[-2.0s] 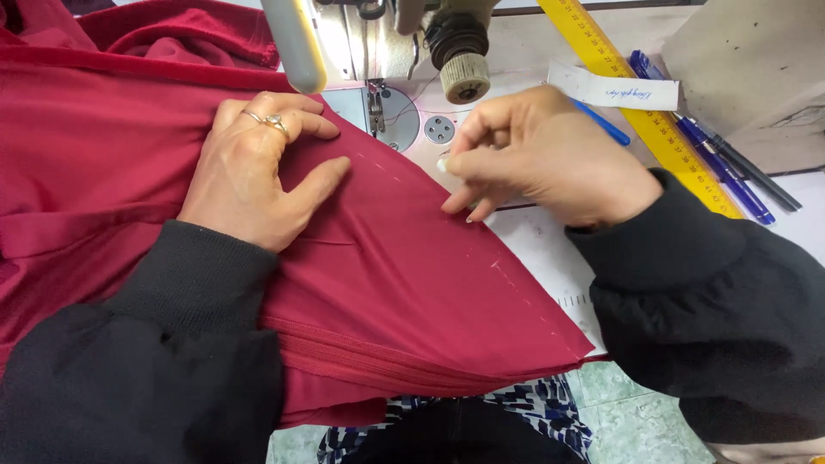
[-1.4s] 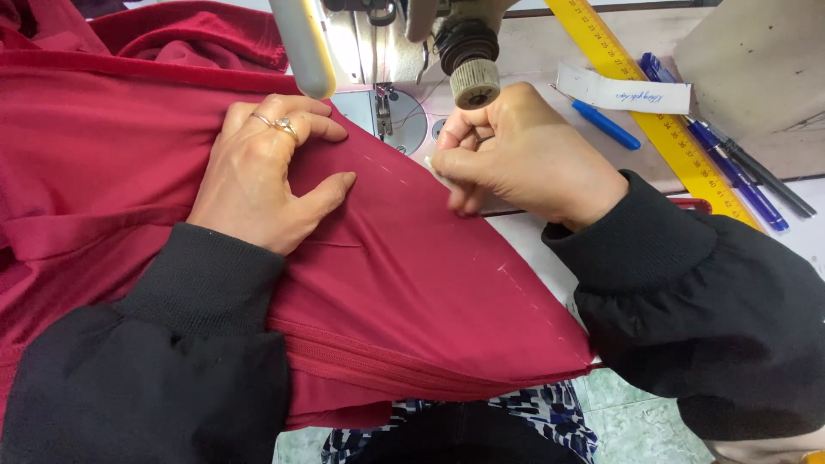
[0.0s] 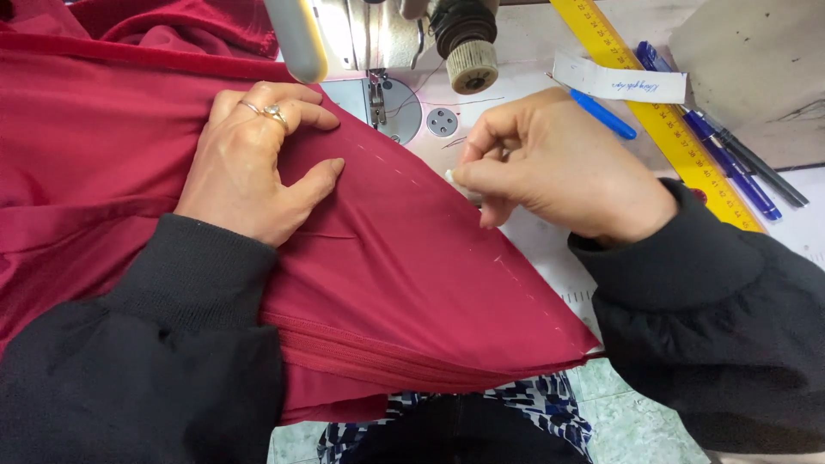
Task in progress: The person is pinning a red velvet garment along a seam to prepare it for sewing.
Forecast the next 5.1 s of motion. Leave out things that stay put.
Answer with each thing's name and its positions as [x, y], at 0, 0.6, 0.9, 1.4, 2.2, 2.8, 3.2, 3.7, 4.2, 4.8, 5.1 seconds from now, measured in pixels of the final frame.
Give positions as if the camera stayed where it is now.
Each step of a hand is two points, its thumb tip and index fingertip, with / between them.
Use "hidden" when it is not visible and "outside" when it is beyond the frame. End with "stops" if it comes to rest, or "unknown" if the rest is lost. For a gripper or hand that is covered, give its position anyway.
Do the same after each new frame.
small white tailor's chalk: [450, 175] [454, 168] [457, 159] [430, 182] [423, 188] [460, 194] [445, 198] [442, 201] [497, 202] [459, 215] [459, 217]
right hand: [458, 177]/[463, 190] [457, 168]/[467, 177] [463, 161]/[469, 171] [446, 183]/[449, 194] [442, 189]/[447, 203] [469, 196]/[479, 209] [460, 200]/[461, 213] [462, 203]/[465, 219] [509, 206]/[517, 221] [473, 217]/[475, 229] [474, 219]/[478, 235]

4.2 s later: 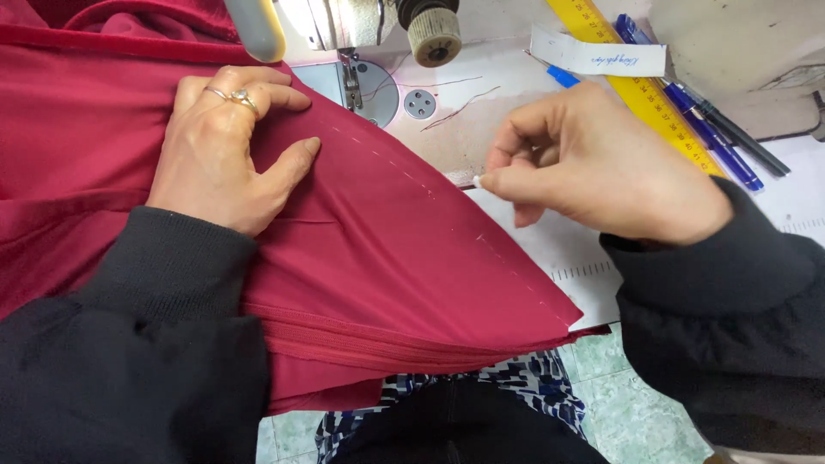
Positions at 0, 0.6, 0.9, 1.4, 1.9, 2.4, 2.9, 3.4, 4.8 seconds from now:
small white tailor's chalk: [477, 180] [440, 196] [440, 198] [490, 194] [457, 209] [457, 212] [503, 211] [470, 220] [478, 229]
right hand: [490, 184]/[498, 199] [455, 197]/[456, 210] [456, 200]/[460, 216] [498, 197]/[502, 212] [472, 211]/[475, 225] [478, 216]/[481, 231] [511, 214]/[517, 229] [484, 223]/[490, 239] [498, 237]/[500, 250]

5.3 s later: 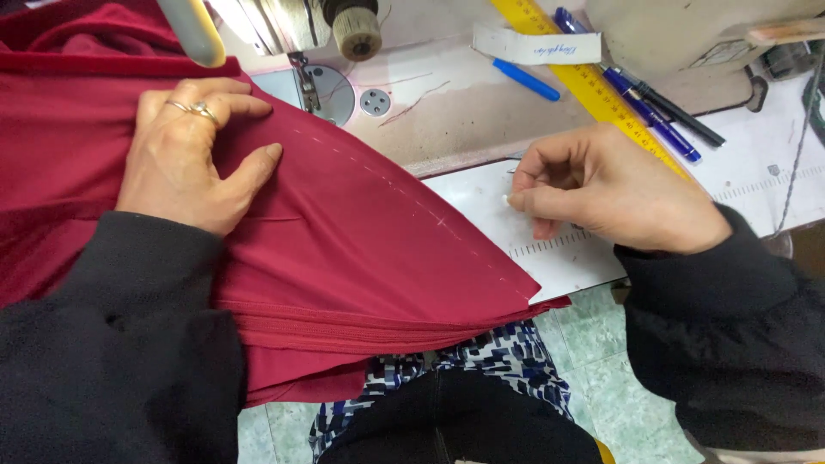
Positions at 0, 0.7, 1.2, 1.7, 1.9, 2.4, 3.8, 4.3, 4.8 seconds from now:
red velvet garment: [229, 209] [95, 248] [76, 231] [126, 223] [129, 221] [123, 230] [129, 230] [104, 222] [97, 209]
small white tailor's chalk: [508, 200] [411, 250] [414, 257] [426, 239] [405, 203] [372, 192] [392, 192] [404, 165] [381, 140]
left hand: [274, 148]/[263, 109] [329, 231]/[313, 177] [190, 146]/[155, 99] [216, 85]/[198, 76] [236, 92]/[234, 93] [316, 183]/[253, 137] [345, 233]/[255, 127] [277, 149]/[287, 116] [291, 151]/[269, 125]
right hand: [512, 200]/[518, 212] [419, 251]/[421, 261] [417, 260]/[434, 267] [427, 238]/[439, 252] [412, 209]/[420, 214] [373, 194]/[353, 189] [395, 193]/[399, 194] [416, 167]/[394, 167] [383, 139]/[389, 143]

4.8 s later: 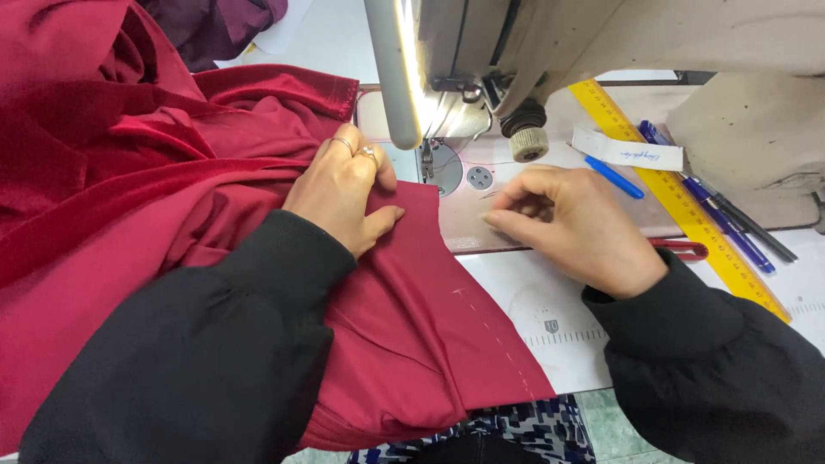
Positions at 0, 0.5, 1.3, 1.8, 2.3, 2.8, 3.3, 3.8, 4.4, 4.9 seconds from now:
red velvet garment: [232, 238] [242, 230] [249, 228] [249, 227] [252, 221] [247, 223] stops
small white tailor's chalk: [483, 217] [416, 203] [412, 205] [450, 206] [456, 193] [413, 187] [391, 197] [395, 197] [401, 217] [398, 224]
left hand: [394, 210]/[383, 188] [392, 194]/[386, 199] [400, 195]/[386, 204] [396, 195]/[383, 205] [391, 184]/[392, 197] [407, 184]/[404, 189] [357, 195]/[382, 179] [362, 193]/[383, 178] [400, 197]/[397, 204] [385, 189]/[385, 204]
right hand: [488, 217]/[492, 221] [420, 199]/[426, 204] [418, 202]/[425, 206] [463, 207]/[465, 211] [459, 194]/[447, 185] [410, 191]/[417, 198] [423, 190]/[419, 191] [410, 198]/[406, 192] [409, 191]/[417, 201] [404, 222]/[403, 218]

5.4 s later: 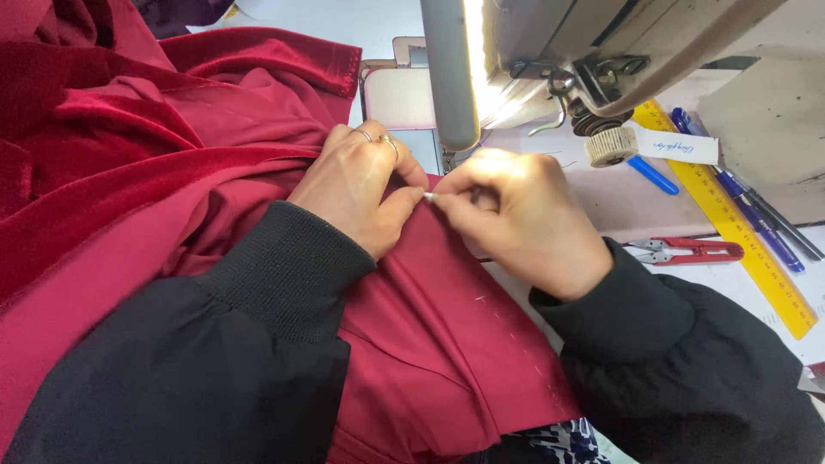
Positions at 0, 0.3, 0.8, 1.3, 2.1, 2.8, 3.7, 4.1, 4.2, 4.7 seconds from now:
red velvet garment: [242, 223] [243, 222] [245, 221] [246, 221] [249, 222] [263, 220] [267, 216] stops
small white tailor's chalk: [428, 196] [434, 193] [434, 194] [477, 204] [465, 195] [447, 193] [442, 192] [440, 192] [440, 194] [462, 201]
left hand: [411, 187]/[417, 194] [423, 185]/[421, 196] [424, 183]/[419, 199] [408, 187]/[418, 197] [405, 197]/[433, 182] [435, 178]/[424, 192] [435, 177]/[428, 190] [427, 178]/[428, 189] [428, 178]/[428, 191] [424, 169]/[425, 189]
right hand: [441, 199]/[442, 206] [441, 194]/[439, 202] [436, 195]/[433, 187] [486, 204]/[470, 197] [469, 197]/[470, 198] [458, 193]/[470, 210] [452, 192]/[462, 208] [450, 195]/[459, 208] [450, 199]/[461, 212] [472, 204]/[489, 224]

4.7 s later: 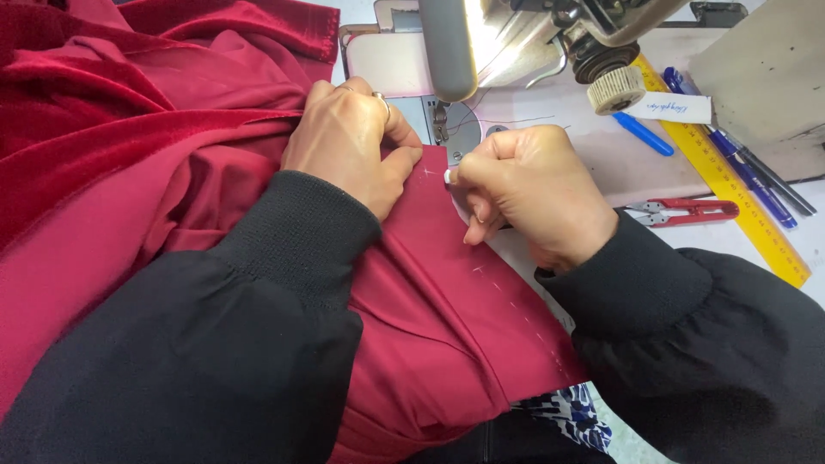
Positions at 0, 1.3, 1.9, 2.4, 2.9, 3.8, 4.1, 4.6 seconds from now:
small white tailor's chalk: [447, 177] [466, 181] [438, 191] [432, 191] [498, 186] [445, 225] [444, 228] [470, 239]
left hand: [407, 145]/[409, 166] [412, 154]/[415, 157] [416, 166]/[414, 165] [419, 177]/[411, 167] [408, 168]/[410, 167] [426, 227]/[405, 164] [421, 227]/[403, 163] [426, 221]/[405, 160]
right hand: [458, 178]/[477, 198] [476, 185]/[496, 207] [449, 193]/[456, 205] [444, 197]/[451, 204] [506, 191]/[521, 207] [461, 231]/[464, 241] [460, 234]/[464, 242] [485, 243]/[484, 252]

